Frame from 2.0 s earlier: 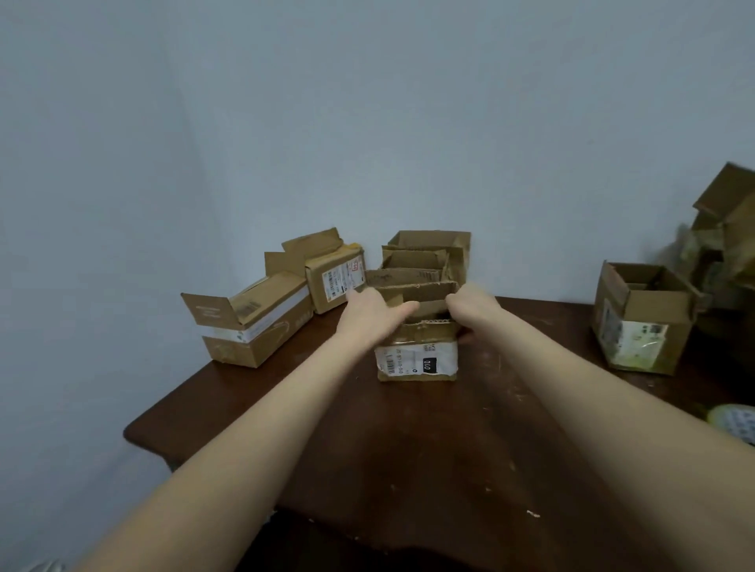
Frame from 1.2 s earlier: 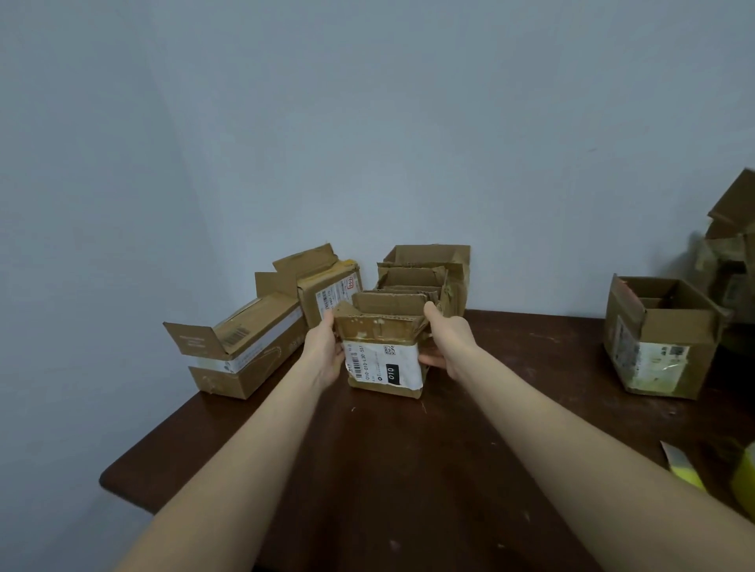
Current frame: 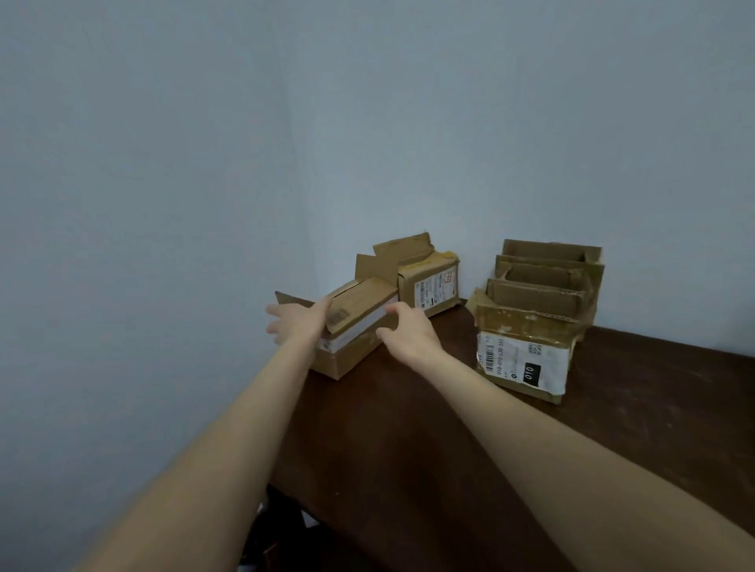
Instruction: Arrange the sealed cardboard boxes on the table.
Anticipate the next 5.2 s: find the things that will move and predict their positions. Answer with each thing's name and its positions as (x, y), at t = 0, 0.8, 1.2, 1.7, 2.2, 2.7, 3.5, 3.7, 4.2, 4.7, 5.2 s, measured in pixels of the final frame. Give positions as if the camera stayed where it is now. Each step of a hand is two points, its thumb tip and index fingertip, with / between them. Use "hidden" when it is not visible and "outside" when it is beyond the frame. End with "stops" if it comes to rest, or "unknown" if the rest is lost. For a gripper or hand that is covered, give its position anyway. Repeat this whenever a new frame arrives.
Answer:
long cardboard box with white tape stripe: (348, 327) (420, 386) (479, 411) (499, 410) (491, 399) (496, 397) (483, 387) stops
left hand: (324, 299)/(278, 313) (314, 348)/(326, 346) (459, 414)/(447, 345) (470, 377)/(455, 385) (476, 382)/(425, 314) (449, 303)/(408, 288) (430, 269)/(403, 250) (424, 276)/(408, 267) (412, 282)/(431, 270) (426, 276)/(390, 270) (388, 252)/(387, 260)
right hand: (379, 324)/(387, 304) (530, 362)/(524, 364) (613, 392)/(600, 398) (568, 386)/(599, 342) (555, 329)/(580, 350) (586, 334)/(613, 339) (465, 244)/(461, 242) (458, 244)/(457, 239) (434, 267)/(464, 260) (453, 265)/(456, 272) (472, 252)/(470, 258)

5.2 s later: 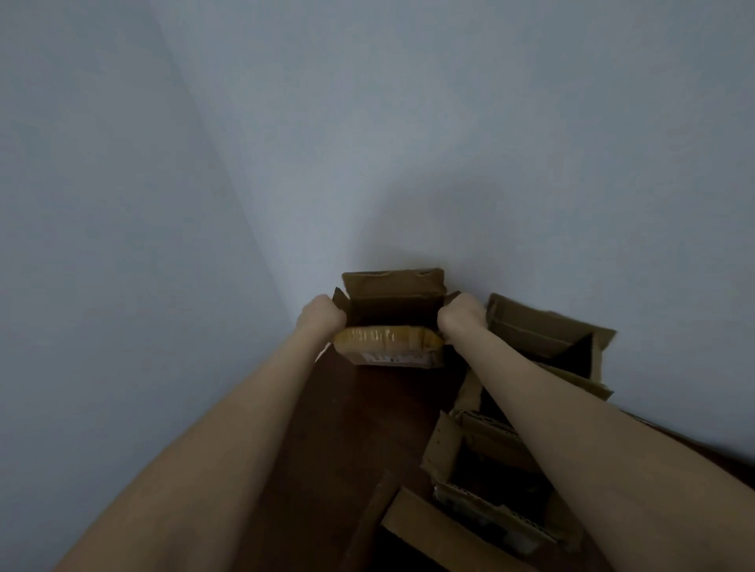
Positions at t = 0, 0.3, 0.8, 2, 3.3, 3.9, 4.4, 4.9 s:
long cardboard box with white tape stripe: (431, 540) (431, 540) (431, 540) (289, 425) (373, 385) stops
cardboard box with yellow-taped flap and white label: (393, 324) (398, 317) (406, 325) (406, 315) stops
small cardboard box with red tape marks: outside outside outside outside outside outside outside (738, 356)
left hand: (338, 314)/(338, 322) (341, 292)/(338, 295) (368, 303)/(350, 314) (180, 351)/(194, 354) (656, 410)/(640, 382) outside outside (677, 371)/(658, 369)
right hand: (447, 315)/(446, 315) (452, 313)/(452, 314) (458, 310)/(463, 302) (349, 373)/(340, 360) outside/(727, 387) outside outside outside

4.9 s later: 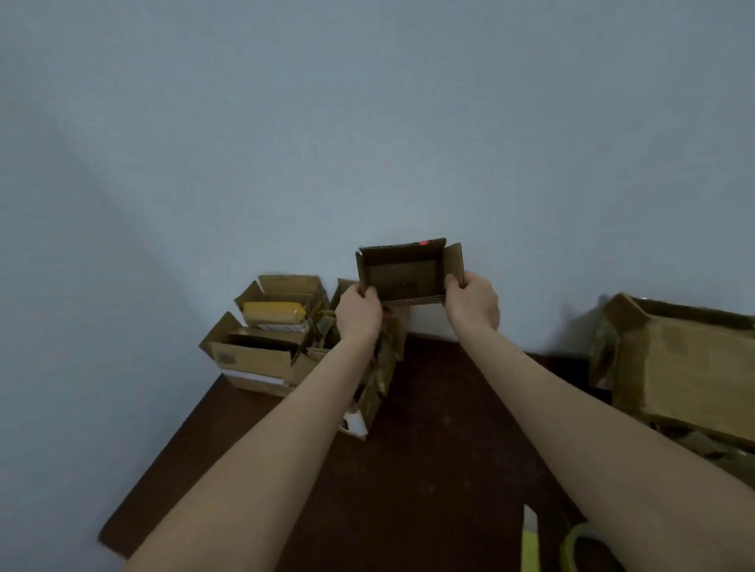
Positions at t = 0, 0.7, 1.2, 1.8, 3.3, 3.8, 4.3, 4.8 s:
small cardboard box with red tape marks: (409, 274) (211, 401) (235, 402) stops
wide cardboard box with amber-taped flap: (696, 377) (696, 377) (696, 377) (696, 377) (468, 332) (475, 335) (476, 347) (455, 328)
left hand: (369, 285)/(373, 289) (163, 397)/(170, 407) (192, 378)/(171, 385) (464, 315)/(458, 302) (418, 310)/(428, 320) (427, 308)/(439, 319) (437, 357)/(436, 347) (430, 325)/(411, 309)
right hand: (454, 273)/(444, 289) (235, 399)/(240, 398) (247, 377)/(258, 390) (493, 300)/(486, 288) (515, 333)/(523, 350) (493, 349)/(517, 368) (545, 345)/(538, 356) (511, 325)/(506, 336)

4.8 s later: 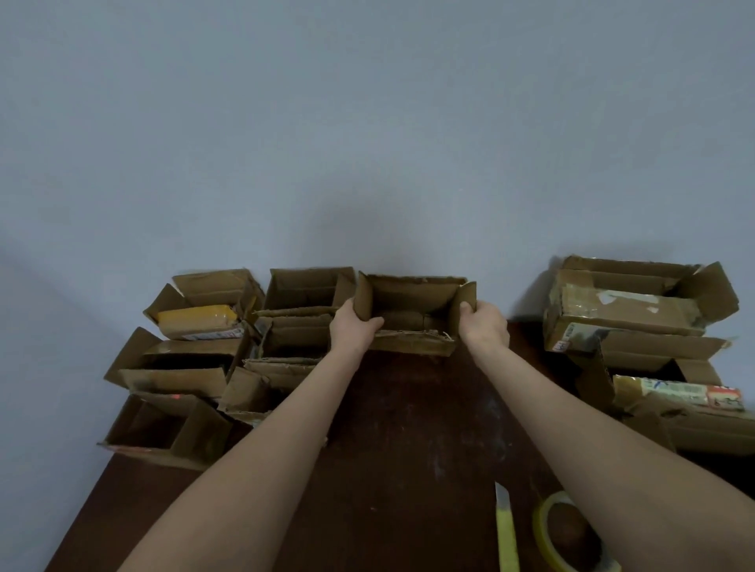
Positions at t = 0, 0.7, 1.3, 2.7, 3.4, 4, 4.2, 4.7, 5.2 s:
wide cardboard box with amber-taped flap: (410, 314) (399, 307) (392, 298) stops
long cardboard box with torn flap and shipping label: (634, 304) (634, 304) (653, 301) (512, 302) (488, 367) (407, 361) (404, 358) (409, 360) (400, 359)
left hand: (383, 314)/(360, 297) (384, 299)/(382, 281) (595, 311)/(574, 282) (500, 307)/(433, 298) (429, 361)/(422, 363) (368, 367)/(346, 324) (365, 362)/(355, 320) (397, 336)/(390, 296) (643, 372)/(581, 350)
right hand: (469, 301)/(464, 313) (443, 289)/(444, 291) (663, 293)/(657, 276) (599, 274)/(587, 298) (568, 318)/(567, 339) (468, 343)/(460, 354) (462, 334)/(455, 343) (473, 324)/(490, 312) (746, 364)/(711, 349)

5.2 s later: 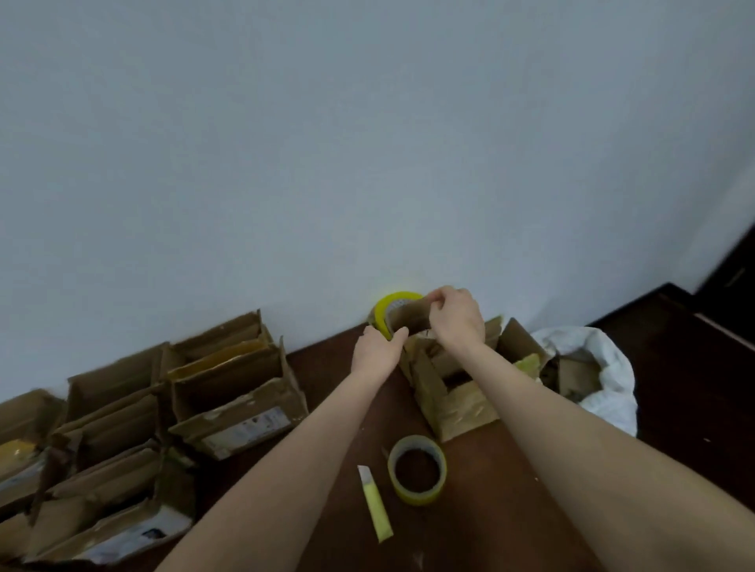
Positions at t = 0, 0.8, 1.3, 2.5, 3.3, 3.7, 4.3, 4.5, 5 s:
small cardboard box with colorful sticker: (425, 330) (370, 291) (187, 307) outside outside outside outside stops
left hand: (403, 328)/(371, 331) (309, 281)/(316, 298) (62, 320)/(87, 341) outside outside outside (197, 409)/(168, 386) (288, 374)/(268, 348) (448, 350)/(427, 375)
right hand: (443, 298)/(430, 296) (388, 275)/(412, 285) (250, 285)/(248, 292) outside outside outside (216, 382)/(222, 360) (307, 348)/(306, 331) (464, 329)/(456, 319)

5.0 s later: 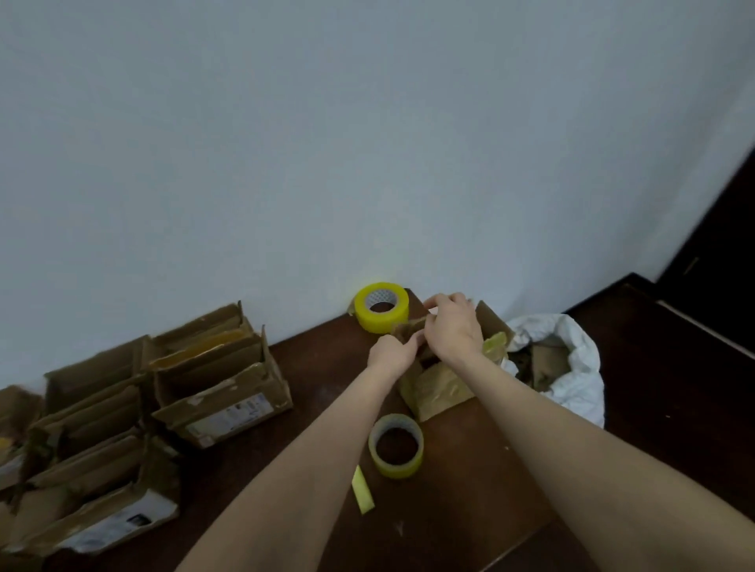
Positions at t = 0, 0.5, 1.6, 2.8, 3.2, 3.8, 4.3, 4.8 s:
cardboard box with yellow-green taped flap: (452, 363) (434, 349) (186, 296) (128, 554) (113, 567) outside stops
yellow utility knife: (361, 488) (361, 488) (361, 488) (361, 488) (361, 488) (361, 488) (356, 480) (369, 422)
thin roll of yellowish tape: (396, 446) (396, 446) (396, 446) (396, 446) (396, 446) (396, 446) (390, 448) (405, 385)
left hand: (421, 329)/(403, 355) (367, 326)/(368, 336) (96, 313)/(64, 320) outside outside (200, 415)/(205, 394) (368, 484)/(346, 471) (384, 439)/(361, 420)
right hand: (435, 309)/(428, 301) (424, 306)/(413, 297) (242, 263)/(241, 271) (152, 514)/(159, 504) (135, 512)/(128, 519) (233, 406)/(233, 413) (369, 457)/(383, 435) (406, 397)/(395, 392)

